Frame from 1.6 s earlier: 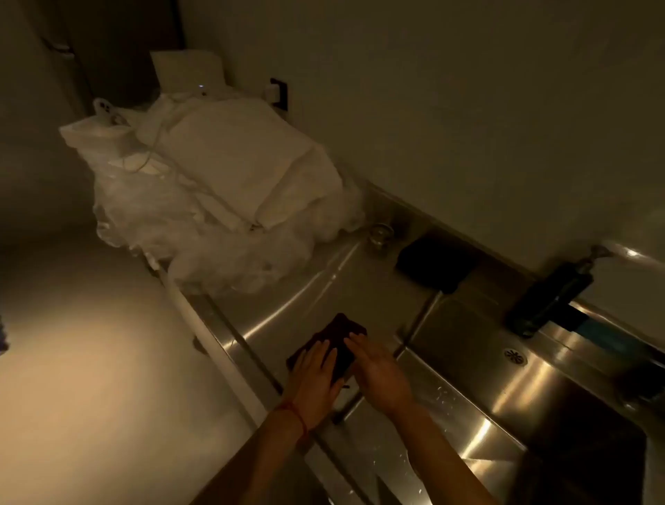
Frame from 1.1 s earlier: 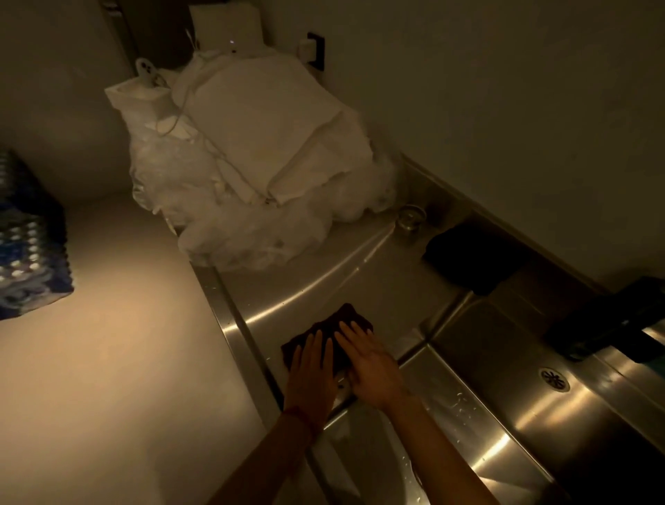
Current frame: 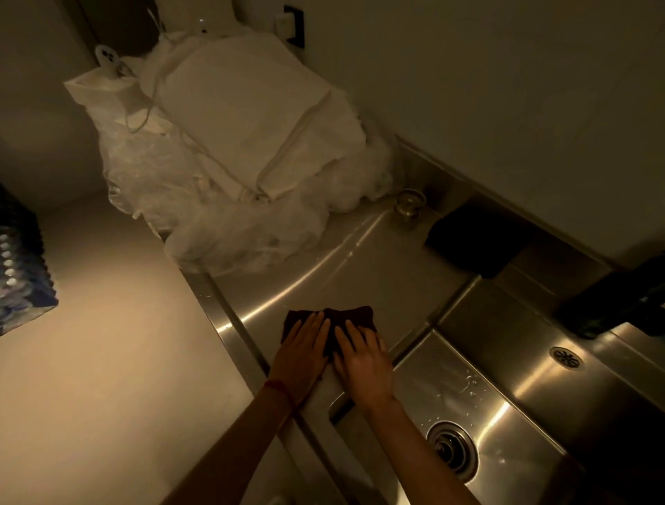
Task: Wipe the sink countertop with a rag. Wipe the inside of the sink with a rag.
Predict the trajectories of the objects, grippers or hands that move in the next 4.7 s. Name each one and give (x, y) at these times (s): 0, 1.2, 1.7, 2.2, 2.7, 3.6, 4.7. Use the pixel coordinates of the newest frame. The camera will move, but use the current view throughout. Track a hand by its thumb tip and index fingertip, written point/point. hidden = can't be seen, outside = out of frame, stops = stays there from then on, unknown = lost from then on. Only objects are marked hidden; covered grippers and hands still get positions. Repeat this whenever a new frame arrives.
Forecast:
dark reddish-brown rag: (329, 327) (364, 324) (441, 380) outside outside outside outside
left hand: (330, 360)/(326, 323) (345, 346)/(364, 317) (433, 385)/(449, 372) outside outside outside outside
right hand: (337, 349)/(340, 333) (371, 338)/(374, 319) (437, 402)/(457, 382) outside outside outside outside

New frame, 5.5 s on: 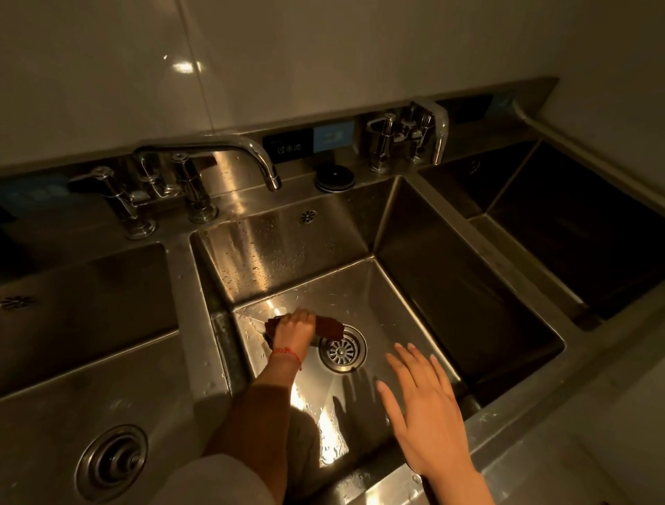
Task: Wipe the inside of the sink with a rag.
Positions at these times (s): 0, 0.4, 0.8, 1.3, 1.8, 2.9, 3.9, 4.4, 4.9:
dark reddish-brown rag: (310, 328) (304, 331) (297, 343) (296, 349) (292, 343) (277, 312) (281, 335) (284, 345) (290, 362)
left hand: (304, 322)/(311, 301) (297, 358)/(300, 342) (297, 343)/(304, 328) (305, 361)/(302, 338) (300, 364)/(302, 332) (281, 341)/(284, 302) (297, 364)/(288, 326) (297, 372)/(290, 338) (302, 386)/(297, 353)

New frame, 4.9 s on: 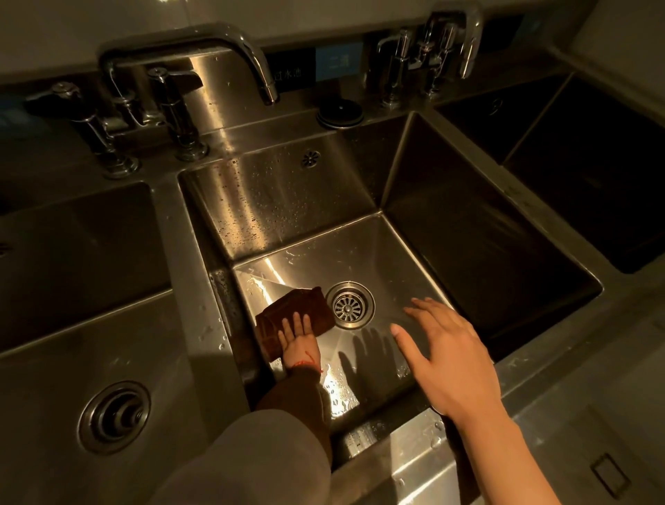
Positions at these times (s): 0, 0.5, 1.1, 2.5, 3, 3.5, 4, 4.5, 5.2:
dark reddish-brown rag: (294, 319) (297, 325) (291, 310) (279, 269) (289, 270) (288, 269) (297, 267) (302, 266) (302, 266)
left hand: (307, 342)/(302, 310) (308, 347)/(303, 315) (300, 332)/(296, 300) (278, 302)/(287, 264) (292, 295)/(300, 267) (315, 280)/(302, 264) (312, 292)/(314, 269) stops
right hand: (394, 323)/(399, 306) (392, 326)/(398, 306) (392, 327)/(397, 311) (398, 323)/(408, 317) (417, 314)/(426, 312) (467, 312)/(477, 315) (461, 314)/(474, 325) (462, 309)/(470, 325) (502, 313)/(502, 309)

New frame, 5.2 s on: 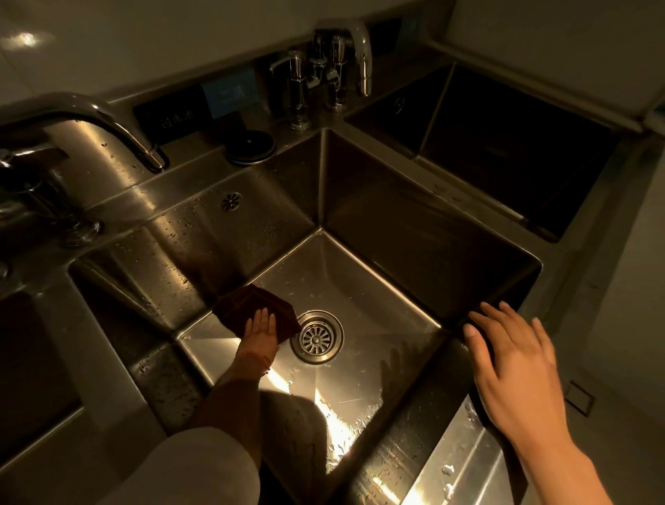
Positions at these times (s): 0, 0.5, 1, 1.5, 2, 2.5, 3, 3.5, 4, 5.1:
dark reddish-brown rag: (256, 311) (256, 311) (262, 304) (279, 292) (293, 282) (305, 277) (294, 282) (277, 293) (276, 293) (308, 269)
left hand: (275, 338)/(268, 309) (267, 340)/(268, 308) (274, 328)/(276, 301) (288, 321)/(289, 291) (302, 306)/(304, 280) (313, 301)/(317, 274) (304, 314)/(304, 281) (288, 326)/(286, 294) (286, 321)/(288, 292) (309, 293)/(319, 268)

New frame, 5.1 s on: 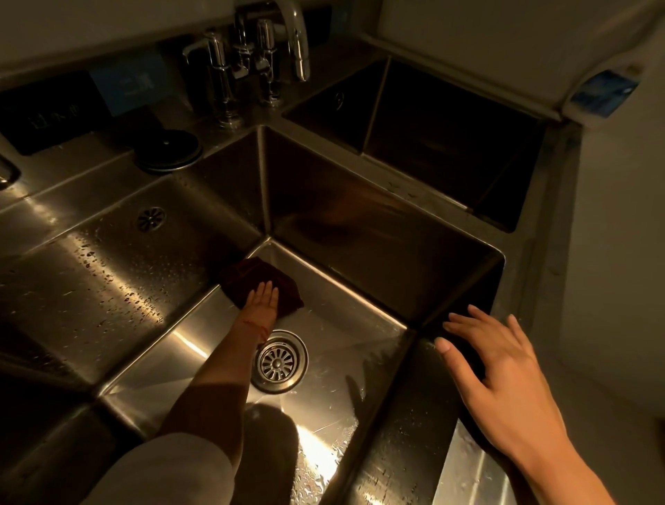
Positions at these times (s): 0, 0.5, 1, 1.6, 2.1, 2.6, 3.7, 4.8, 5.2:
dark reddish-brown rag: (260, 285) (273, 290) (273, 289) (281, 291) (301, 301) (298, 298) (342, 320) (317, 302) (303, 295)
left hand: (264, 311)/(273, 282) (263, 322)/(283, 290) (290, 312)/(278, 285) (287, 320)/(288, 289) (301, 330)/(305, 296) (308, 321)/(303, 293) (343, 346)/(348, 316) (311, 322)/(321, 295) (296, 315)/(311, 291)

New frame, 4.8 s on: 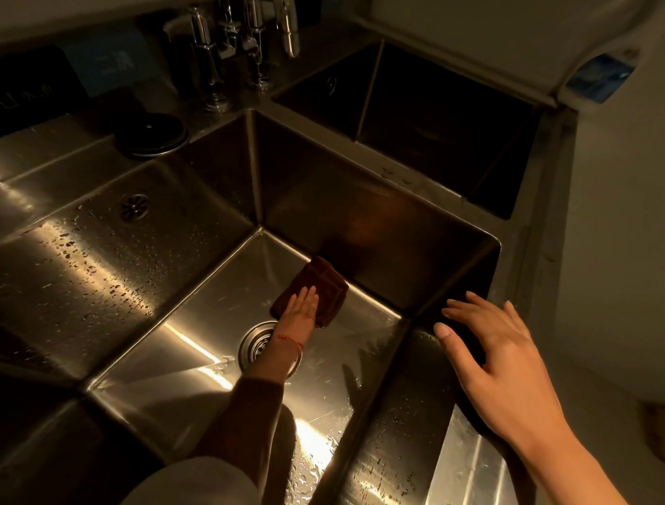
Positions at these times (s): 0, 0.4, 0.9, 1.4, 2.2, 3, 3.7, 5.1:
dark reddish-brown rag: (311, 293) (296, 286) (320, 303) (339, 316) (344, 332) (342, 348) (339, 365) (329, 383)
left hand: (305, 313)/(314, 286) (290, 306)/(304, 282) (311, 323)/(327, 300) (323, 332)/(349, 314) (340, 345)/(341, 311) (320, 351)/(346, 325) (324, 372)/(341, 342) (322, 392)/(335, 358)
right hand: (441, 325)/(432, 304) (442, 323)/(433, 302) (443, 323)/(435, 302) (440, 322)/(435, 301) (446, 325)/(433, 303) (450, 318)/(442, 302) (453, 315)/(451, 303) (458, 315)/(453, 305)

